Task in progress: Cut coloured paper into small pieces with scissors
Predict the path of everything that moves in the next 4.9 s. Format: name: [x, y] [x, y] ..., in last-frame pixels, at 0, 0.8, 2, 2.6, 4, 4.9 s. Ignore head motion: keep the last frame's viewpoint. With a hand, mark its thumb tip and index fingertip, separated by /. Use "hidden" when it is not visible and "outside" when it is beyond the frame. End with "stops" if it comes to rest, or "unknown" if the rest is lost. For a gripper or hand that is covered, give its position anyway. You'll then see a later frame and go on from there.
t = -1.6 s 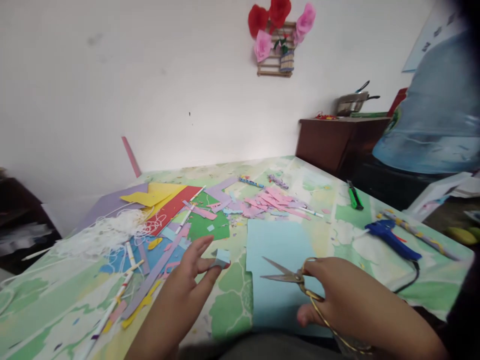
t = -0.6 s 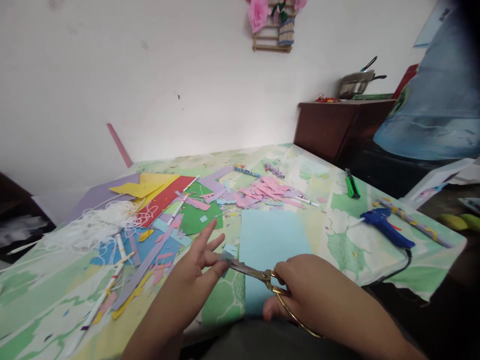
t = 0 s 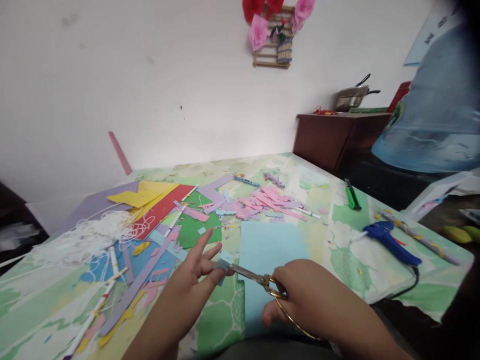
gold-handled scissors: [267, 282] [264, 278] [267, 269] [265, 265] [259, 263] [256, 269]
small light blue paper strip: [225, 263] [229, 258] [218, 243] [219, 242] [227, 250] [222, 249]
left hand: [224, 263]/[206, 230] [230, 259]/[212, 229] [221, 245]/[212, 252] [222, 246]/[217, 248] [222, 248]/[205, 223] [221, 249]/[206, 221]
right hand: [264, 320]/[284, 303] [258, 305]/[278, 300] [263, 295]/[281, 283] [262, 290]/[279, 279] [254, 294]/[274, 281] [250, 295]/[269, 291]

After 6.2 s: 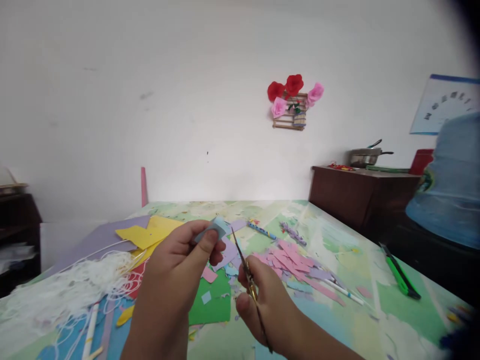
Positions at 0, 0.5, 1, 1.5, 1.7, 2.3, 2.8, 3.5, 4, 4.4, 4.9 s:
small light blue paper strip: [215, 229] [228, 245] [231, 247] [229, 244] [229, 244] [234, 249] [236, 243] [238, 244] [239, 240] [239, 239] [242, 242]
left hand: [217, 231]/[218, 233] [231, 250]/[228, 258] [231, 250]/[226, 259] [233, 248]/[232, 265] [231, 244]/[225, 267] [235, 252]/[232, 276] [236, 250]/[233, 269] [236, 250]/[228, 272] [233, 245]/[224, 267] [233, 245]/[224, 269] [237, 248]/[227, 269]
right hand: [231, 300]/[242, 289] [232, 303]/[237, 298] [228, 299]/[238, 300] [232, 290]/[238, 294] [232, 293]/[240, 292] [232, 288]/[232, 286] [232, 280]/[236, 287] [231, 287]/[235, 284] [234, 282]/[238, 287] [233, 281]/[237, 286] [234, 286]/[232, 286]

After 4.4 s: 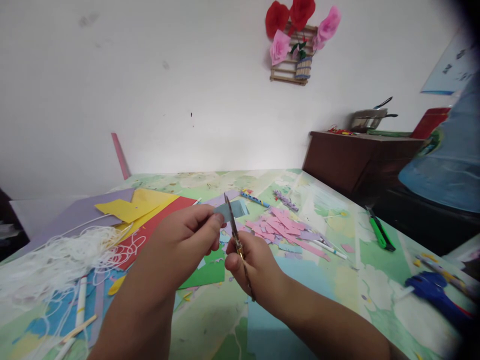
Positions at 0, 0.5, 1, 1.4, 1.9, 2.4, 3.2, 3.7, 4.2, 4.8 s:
gold-handled scissors: [239, 246] [238, 252] [238, 252] [238, 251] [238, 256] [237, 253] [236, 251] [235, 258] [234, 254] [235, 269]
small light blue paper strip: [230, 210] [234, 214] [237, 216] [236, 213] [231, 205] [236, 213] [235, 212] [235, 213] [225, 207] [212, 199]
left hand: [223, 218]/[212, 245] [227, 220]/[216, 243] [229, 221]/[221, 240] [227, 221]/[226, 240] [224, 219]/[216, 241] [227, 225]/[226, 242] [223, 226]/[217, 245] [225, 226]/[225, 243] unknown
right hand: [224, 256]/[230, 257] [225, 262]/[224, 258] [225, 264]/[227, 261] [225, 262]/[229, 264] [220, 262]/[225, 258] [220, 261]/[225, 258] [218, 258]/[227, 261] [216, 265]/[224, 260] [220, 262]/[224, 262] [219, 294]/[223, 275]

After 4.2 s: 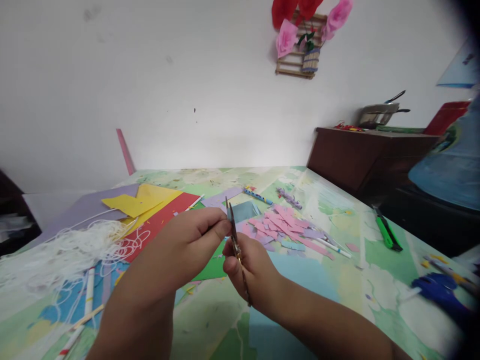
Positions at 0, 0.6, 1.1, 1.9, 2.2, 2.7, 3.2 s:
gold-handled scissors: [237, 250] [238, 266] [273, 213] [292, 199] [320, 205] outside outside
small light blue paper strip: [228, 203] [215, 195] [210, 209] hidden hidden hidden hidden
large light blue paper sheet: [295, 296] [295, 296] [295, 296] [295, 296] [295, 296] [291, 305] [302, 315]
right hand: [222, 258]/[227, 258] [222, 290]/[225, 271] [246, 228]/[257, 222] [289, 206]/[290, 203] [315, 214]/[317, 210] [467, 259]/[414, 271] outside

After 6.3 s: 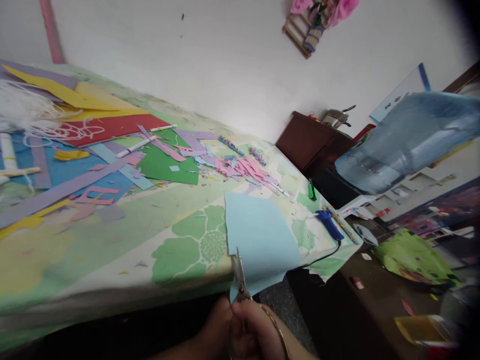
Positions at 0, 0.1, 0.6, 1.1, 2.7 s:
gold-handled scissors: [242, 293] [242, 293] [243, 274] [248, 247] [248, 223]
large light blue paper sheet: hidden hidden hidden [261, 216] [274, 217]
right hand: [235, 300]/[236, 334] [235, 298]/[238, 331] [236, 283]/[239, 306] [244, 253]/[245, 273] [245, 208]/[252, 245]

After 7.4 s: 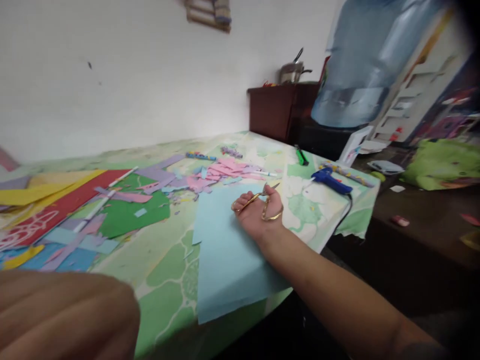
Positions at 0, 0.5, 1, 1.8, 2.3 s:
gold-handled scissors: [260, 197] [258, 189] [220, 154] [269, 221] [256, 199]
right hand: [266, 189]/[257, 196] [263, 180]/[253, 203] [218, 152]/[224, 166] [258, 240]/[268, 223] [261, 215]/[255, 200]

